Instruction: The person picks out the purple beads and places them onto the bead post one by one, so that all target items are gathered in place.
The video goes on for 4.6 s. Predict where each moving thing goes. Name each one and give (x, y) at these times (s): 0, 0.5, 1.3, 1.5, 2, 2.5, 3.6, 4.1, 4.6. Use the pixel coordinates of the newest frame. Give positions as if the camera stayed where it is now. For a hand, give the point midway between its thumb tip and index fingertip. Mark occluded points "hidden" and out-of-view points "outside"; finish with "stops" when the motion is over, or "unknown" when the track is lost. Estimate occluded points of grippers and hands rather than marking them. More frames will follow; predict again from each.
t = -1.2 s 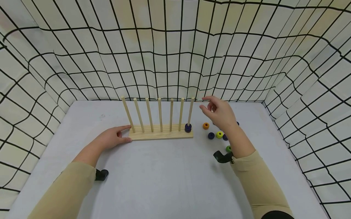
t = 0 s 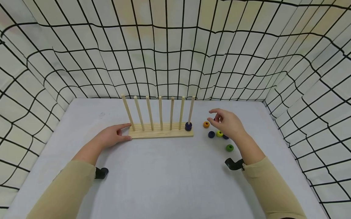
purple bead: (212, 134) (212, 134) (212, 134) (212, 134) (211, 134) (211, 134) (211, 130) (211, 128) (212, 125)
right hand: (202, 116) (204, 124) (205, 132) (205, 133) (204, 135) (204, 135) (204, 131) (204, 129) (205, 127)

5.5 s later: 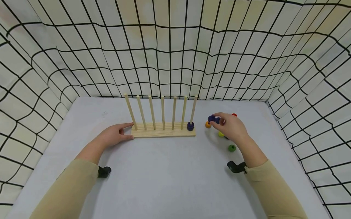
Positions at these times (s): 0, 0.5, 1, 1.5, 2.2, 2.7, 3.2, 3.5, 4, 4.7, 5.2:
purple bead: (212, 119) (210, 116) (209, 112) (208, 108) (206, 104) (204, 99) (202, 95) (200, 95) (197, 95) stops
right hand: (205, 119) (203, 116) (201, 113) (200, 109) (199, 104) (197, 100) (194, 96) (193, 95) (190, 95) stops

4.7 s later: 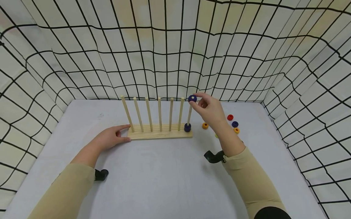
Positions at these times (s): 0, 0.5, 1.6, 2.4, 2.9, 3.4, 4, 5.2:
purple bead: (192, 99) (193, 99) (188, 123) stops
right hand: (185, 99) (186, 99) (187, 99) (193, 103) (197, 107) (203, 111) (214, 118) (225, 131)

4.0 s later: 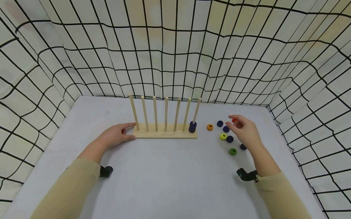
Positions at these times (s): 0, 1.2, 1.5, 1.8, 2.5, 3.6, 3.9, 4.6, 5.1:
purple bead: (243, 147) (243, 147) (243, 147) (243, 147) (244, 146) (244, 145) (242, 143) (237, 139) (232, 136)
right hand: (220, 120) (230, 133) (232, 138) (234, 141) (236, 146) (236, 146) (234, 145) (230, 140) (225, 137)

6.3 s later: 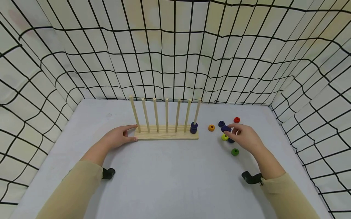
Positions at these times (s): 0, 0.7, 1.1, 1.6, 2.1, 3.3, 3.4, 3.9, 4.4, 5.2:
purple bead: (225, 129) (222, 125) (220, 123) (217, 119) (215, 115) (211, 106) (210, 105) (207, 101) (203, 98) (200, 99)
right hand: (218, 131) (215, 127) (213, 124) (210, 121) (207, 116) (204, 107) (203, 106) (200, 102) (196, 99) (193, 100)

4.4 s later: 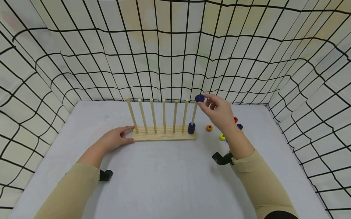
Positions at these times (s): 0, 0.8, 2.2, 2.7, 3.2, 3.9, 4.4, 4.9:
purple bead: (200, 99) (197, 100) (192, 123) stops
right hand: (193, 99) (190, 101) (190, 102) (192, 102) (194, 103) (202, 105) (206, 107) (212, 112)

